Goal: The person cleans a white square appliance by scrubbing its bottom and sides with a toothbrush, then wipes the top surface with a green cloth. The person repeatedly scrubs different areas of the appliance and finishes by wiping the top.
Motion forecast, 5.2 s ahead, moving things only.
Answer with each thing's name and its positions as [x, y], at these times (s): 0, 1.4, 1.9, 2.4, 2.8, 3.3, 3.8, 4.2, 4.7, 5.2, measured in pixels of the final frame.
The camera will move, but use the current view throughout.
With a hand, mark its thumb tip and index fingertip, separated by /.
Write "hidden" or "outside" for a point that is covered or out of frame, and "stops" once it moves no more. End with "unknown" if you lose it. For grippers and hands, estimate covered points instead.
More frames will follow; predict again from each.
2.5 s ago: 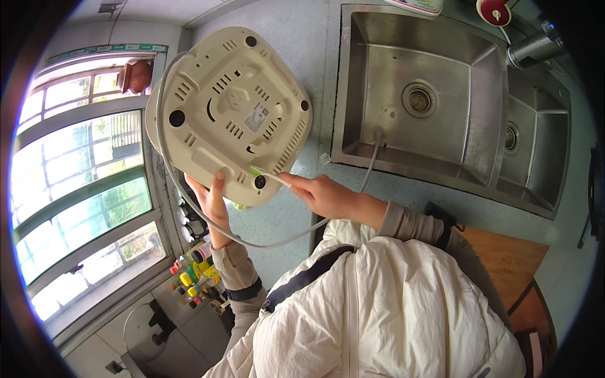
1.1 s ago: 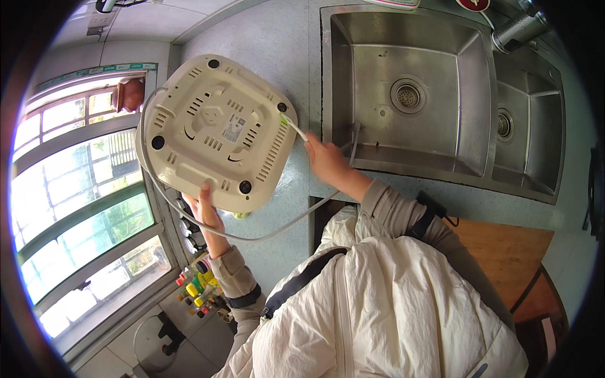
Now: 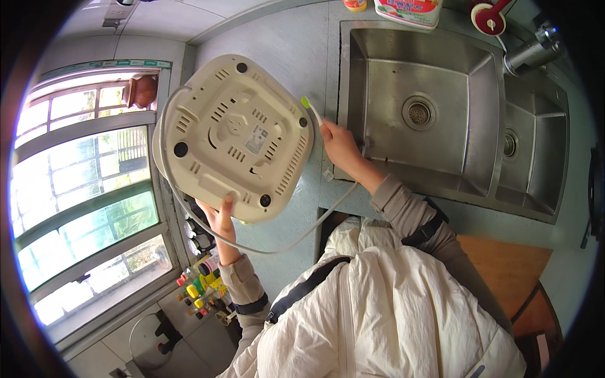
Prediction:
white toothbrush with green bristles: [318, 117] [273, 85] [261, 91] [267, 70] [269, 85] [283, 84] [226, 132] [229, 161] [216, 158] [240, 173]
left hand: [228, 196]/[200, 179] [233, 202]/[201, 183] [236, 206]/[216, 190] [242, 205]/[213, 187] [238, 204]/[202, 185] [237, 204]/[201, 182] [243, 199]/[205, 180] [242, 193]/[205, 173] [247, 193]/[211, 178] [250, 198]/[216, 181]
right hand: [317, 127]/[313, 124] [276, 93]/[278, 95] [265, 107]/[267, 115] [272, 82]/[276, 88] [284, 100]/[286, 94] [298, 98]/[298, 92] [243, 143]/[245, 138] [243, 169]/[249, 162] [232, 187]/[242, 181] [242, 183]/[250, 177]

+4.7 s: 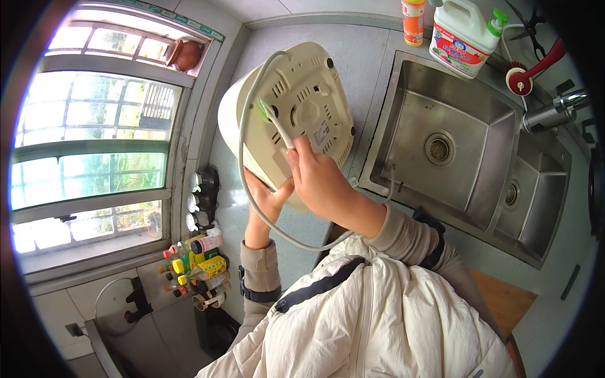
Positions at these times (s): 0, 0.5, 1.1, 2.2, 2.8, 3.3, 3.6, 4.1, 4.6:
white toothbrush with green bristles: [284, 134] [298, 155] [299, 154] [298, 125] [307, 129] [288, 108] [292, 119] [319, 112] [317, 91]
left hand: [291, 178]/[256, 154] [294, 182]/[262, 158] [291, 192]/[249, 164] [287, 190]/[245, 161] [280, 188]/[245, 161] [275, 192]/[249, 167] [272, 194]/[263, 181] stops
right hand: [291, 165]/[301, 163] [298, 165]/[305, 162] [307, 168]/[311, 166] [300, 147]/[307, 146] [305, 134]/[311, 132] [303, 133]/[308, 135] [305, 140]/[311, 141] [324, 112]/[326, 117] [322, 111]/[325, 112]

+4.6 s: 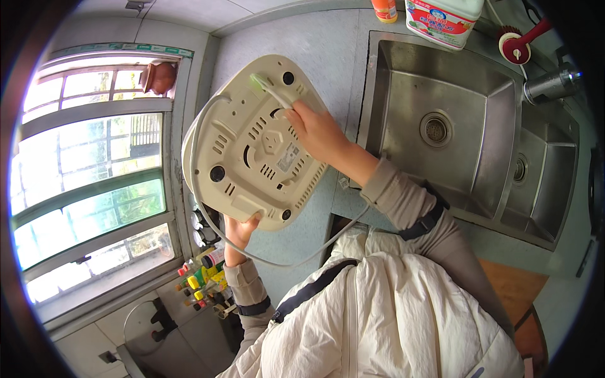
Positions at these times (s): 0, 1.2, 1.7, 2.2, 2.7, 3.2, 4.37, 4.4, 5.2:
white toothbrush with green bristles: [281, 100] [283, 94] [292, 104] [287, 104] [284, 101] [284, 100] [278, 94] [278, 93] [312, 92]
right hand: [290, 121]/[295, 120] [292, 113]/[298, 115] [292, 112]/[297, 113] [290, 117]/[297, 116] [289, 111]/[295, 110] [295, 117]/[303, 117] [290, 117]/[298, 117] [290, 116]/[298, 116] [316, 105]/[321, 109]

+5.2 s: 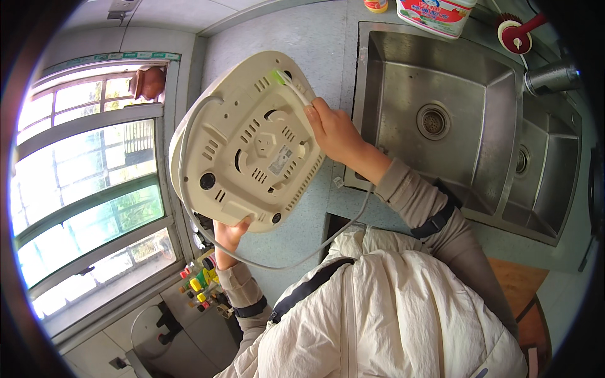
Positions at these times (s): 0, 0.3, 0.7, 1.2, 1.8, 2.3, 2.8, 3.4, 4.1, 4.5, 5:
white square electric cooker base: [248, 142] [247, 142] [245, 142] [247, 144] [250, 146] [252, 150] [254, 150] [250, 145] [246, 145] [248, 155] [255, 151]
white toothbrush with green bristles: [302, 97] [296, 94] [288, 107] [308, 124] [335, 174] [332, 168] [310, 206] [331, 131] [325, 132] [291, 206] [299, 192]
left hand: [248, 216]/[244, 210] [245, 216]/[241, 209] [242, 212]/[239, 209] [238, 214]/[233, 197] [228, 206]/[221, 185] [227, 203]/[224, 185] [230, 203]/[228, 186] [234, 210]/[225, 192] [245, 204]/[215, 185] [250, 205]/[223, 170] [246, 196]/[218, 161]
right hand: [306, 112]/[312, 114] [298, 109]/[305, 113] [291, 118]/[300, 121] [317, 136]/[323, 137] [340, 180]/[348, 182] [337, 178]/[345, 180] [321, 211]/[329, 208] [332, 140]/[338, 146] [325, 146]/[329, 156] [301, 210]/[312, 207] [306, 196]/[308, 187]

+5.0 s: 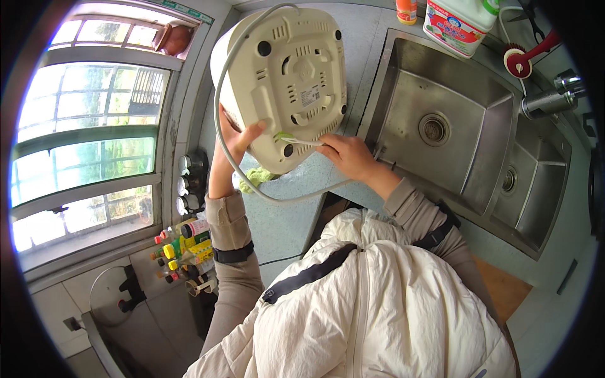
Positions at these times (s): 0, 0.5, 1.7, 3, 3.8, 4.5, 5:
white square electric cooker base: [282, 87] [284, 84] [285, 83] [274, 97] [286, 101] [313, 102] [311, 102]
white toothbrush with green bristles: [309, 144] [322, 126] [315, 128] [330, 159] [390, 72] [407, 111] [354, 157]
left hand: [264, 123]/[240, 94] [264, 113]/[239, 86] [265, 110]/[241, 82] [267, 148]/[232, 126] [307, 146]/[270, 112] [344, 153]/[346, 131] [259, 180]/[255, 173]
right hand: [316, 149]/[319, 141] [328, 134]/[331, 126] [321, 139]/[327, 136] [332, 166]/[328, 181] [380, 60]/[371, 69] [391, 101]/[391, 99] [356, 162]/[353, 153]

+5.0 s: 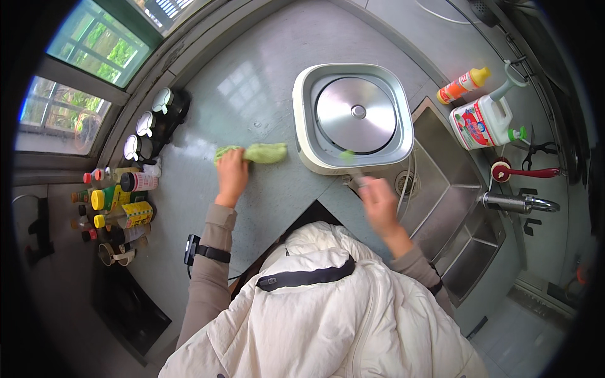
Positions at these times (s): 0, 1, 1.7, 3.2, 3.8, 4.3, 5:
white square electric cooker base: [354, 118] [350, 115] [351, 116] [354, 121] [354, 119] [353, 117] [363, 127]
white toothbrush with green bristles: [360, 182] [265, 177] stops
green cloth: [252, 154] [407, 80] [313, 122] [377, 82] [342, 150] [356, 163] [295, 118]
left hand: [242, 160]/[241, 150] [333, 163]/[297, 134] [328, 168]/[303, 134] [314, 127]/[288, 104] [313, 123]/[287, 103] [308, 115]/[285, 100] [320, 121]/[314, 101]
right hand: [367, 189]/[366, 180] [404, 74]/[408, 71] [310, 143]/[302, 127] [398, 95]/[388, 84] [331, 168]/[338, 168] [364, 164]/[367, 155] [394, 108]/[409, 97]

